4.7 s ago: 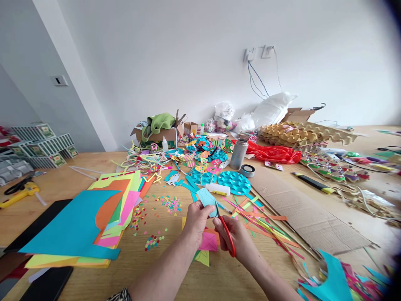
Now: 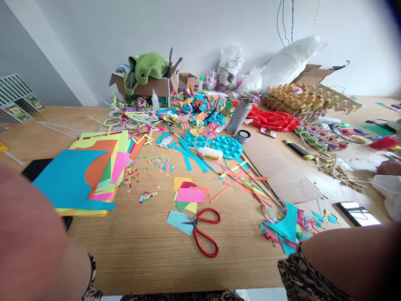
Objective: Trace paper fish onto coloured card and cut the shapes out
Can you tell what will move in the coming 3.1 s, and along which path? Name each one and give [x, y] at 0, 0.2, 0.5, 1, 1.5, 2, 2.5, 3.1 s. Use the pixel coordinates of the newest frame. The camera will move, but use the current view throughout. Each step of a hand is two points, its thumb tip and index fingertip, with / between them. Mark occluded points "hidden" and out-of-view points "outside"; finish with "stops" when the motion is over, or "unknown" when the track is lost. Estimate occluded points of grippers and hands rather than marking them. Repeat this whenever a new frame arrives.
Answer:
red-handled scissors: [202, 228] [202, 228] [202, 228] [202, 229] [207, 222] [214, 198] [213, 196] [206, 213]
small light blue card piece: [180, 222] [180, 222] [180, 222] [184, 226] [182, 215] [180, 202] [182, 188] [176, 187]

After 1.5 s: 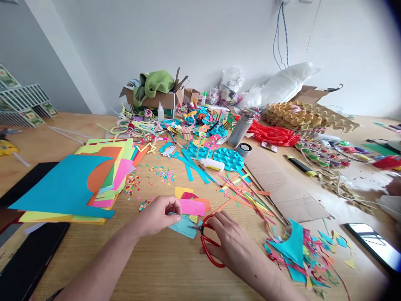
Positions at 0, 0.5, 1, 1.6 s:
red-handled scissors: [208, 236] [215, 210] [215, 207] [207, 226]
small light blue card piece: [184, 226] [182, 211] [185, 197] [178, 196]
left hand: [180, 219]/[179, 217] [184, 203]/[180, 201] [192, 196]/[191, 200] [185, 194]/[180, 200]
right hand: [207, 242]/[205, 232] [196, 209]/[205, 207] [198, 202]/[204, 204] [188, 224]/[203, 232]

